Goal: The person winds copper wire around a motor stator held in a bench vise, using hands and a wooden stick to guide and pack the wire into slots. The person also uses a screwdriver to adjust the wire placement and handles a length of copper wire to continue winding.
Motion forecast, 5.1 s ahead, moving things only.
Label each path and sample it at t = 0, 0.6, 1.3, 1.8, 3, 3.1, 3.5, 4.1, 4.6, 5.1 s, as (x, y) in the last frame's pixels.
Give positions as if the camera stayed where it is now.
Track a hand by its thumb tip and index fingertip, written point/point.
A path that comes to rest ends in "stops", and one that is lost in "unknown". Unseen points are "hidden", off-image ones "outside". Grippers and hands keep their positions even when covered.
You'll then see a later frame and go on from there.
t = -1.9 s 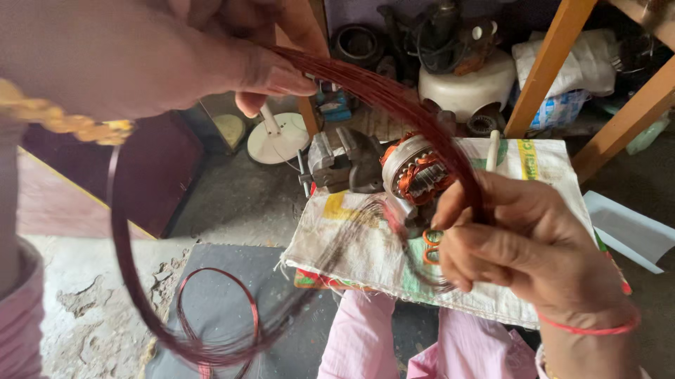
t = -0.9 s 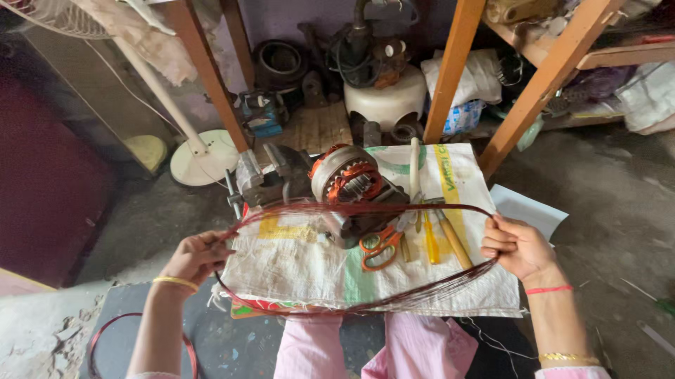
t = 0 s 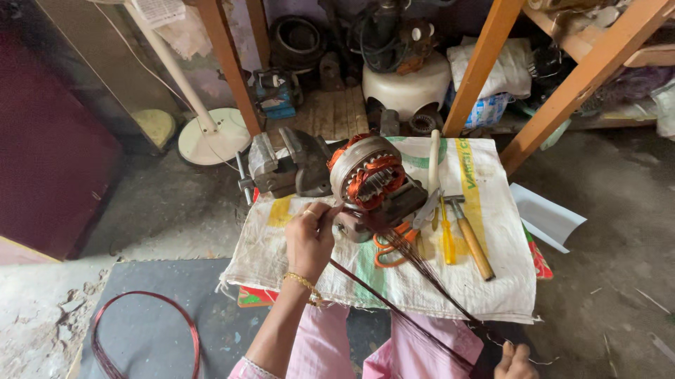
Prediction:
coil of reddish copper wire: (422, 272) (433, 268) (425, 247) (436, 248) (458, 282) (462, 281) (455, 252) (460, 276) (439, 216) (450, 262)
left hand: (337, 208)/(331, 213) (412, 236)/(402, 233) (391, 249)/(405, 247) (399, 249)/(405, 252) (407, 249)/(409, 252) (405, 246)/(408, 250) (409, 245)/(414, 250) (404, 237)/(408, 239) (394, 208)/(397, 216) (398, 212)/(402, 215)
right hand: (511, 336)/(525, 347) (529, 265)/(528, 243) (441, 250)/(435, 241) (427, 253)/(425, 232) (430, 254)/(424, 253) (470, 230)/(472, 226) (417, 263)/(420, 261) (407, 263)/(409, 264) (407, 230)/(413, 213) (421, 191)/(425, 192)

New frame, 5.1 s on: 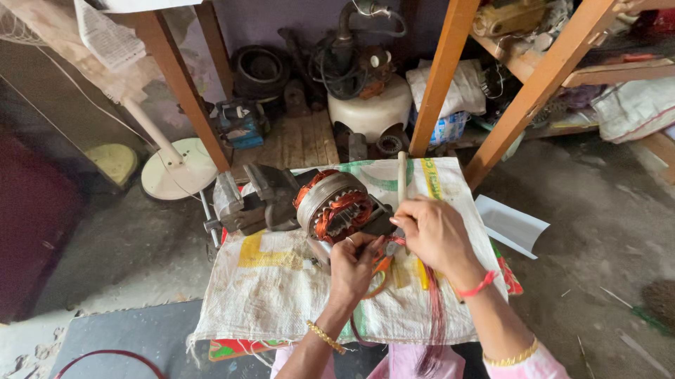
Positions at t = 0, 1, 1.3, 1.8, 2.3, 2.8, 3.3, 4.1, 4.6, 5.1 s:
coil of reddish copper wire: (433, 290) (442, 326) (445, 326) (458, 303) (452, 307) (456, 331) (460, 320) (466, 309) stops
left hand: (378, 242)/(382, 244) (386, 238)/(389, 242) (384, 239)/(388, 241) (389, 260)/(394, 255) (387, 255)/(390, 268) (392, 266)/(396, 274) (414, 281)/(413, 262) (413, 277)/(415, 265) (417, 276)/(421, 265) (420, 273)/(423, 276)
right hand: (399, 220)/(403, 220) (405, 255)/(391, 218) (422, 263)/(394, 227) (405, 262)/(399, 255) (394, 269)/(388, 242) (399, 268)/(406, 264) (410, 263)/(409, 288) (424, 269)/(418, 260) (416, 257)/(419, 258) (413, 263)/(414, 265)

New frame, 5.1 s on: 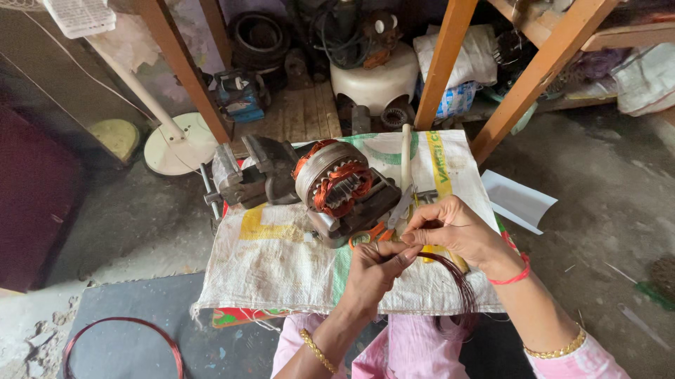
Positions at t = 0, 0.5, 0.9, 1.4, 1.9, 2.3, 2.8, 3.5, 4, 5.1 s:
coil of reddish copper wire: (459, 282) (432, 272) (433, 289) (406, 284) (367, 215) (354, 212) (370, 228) (393, 228) (435, 291) (381, 311)
left hand: (413, 250)/(417, 253) (389, 232)/(393, 236) (364, 221)/(373, 223) (371, 216)/(371, 245) (269, 207)/(267, 223) (186, 219)/(189, 217) (229, 226)/(239, 246) (341, 202)/(344, 227) (419, 266)/(397, 290) (381, 245)/(387, 246)
right hand: (406, 239)/(408, 241) (388, 166)/(389, 176) (380, 228)/(385, 245) (381, 235)/(376, 236) (447, 232)/(457, 247) (494, 209)/(501, 224) (498, 218)/(503, 224) (452, 272)/(452, 255) (447, 344)/(429, 307) (407, 244)/(408, 250)

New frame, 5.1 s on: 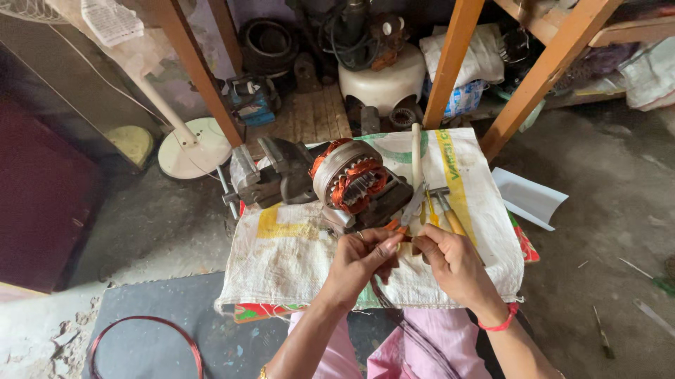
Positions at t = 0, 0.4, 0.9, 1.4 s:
coil of reddish copper wire: (395, 305) (378, 298) (397, 293) (399, 226)
left hand: (394, 241)/(399, 242) (381, 215)/(388, 238) (340, 221)/(339, 243) (309, 207)/(309, 227)
right hand: (419, 239)/(420, 246) (396, 232)/(385, 212) (417, 232)/(404, 230) (493, 242)/(486, 236)

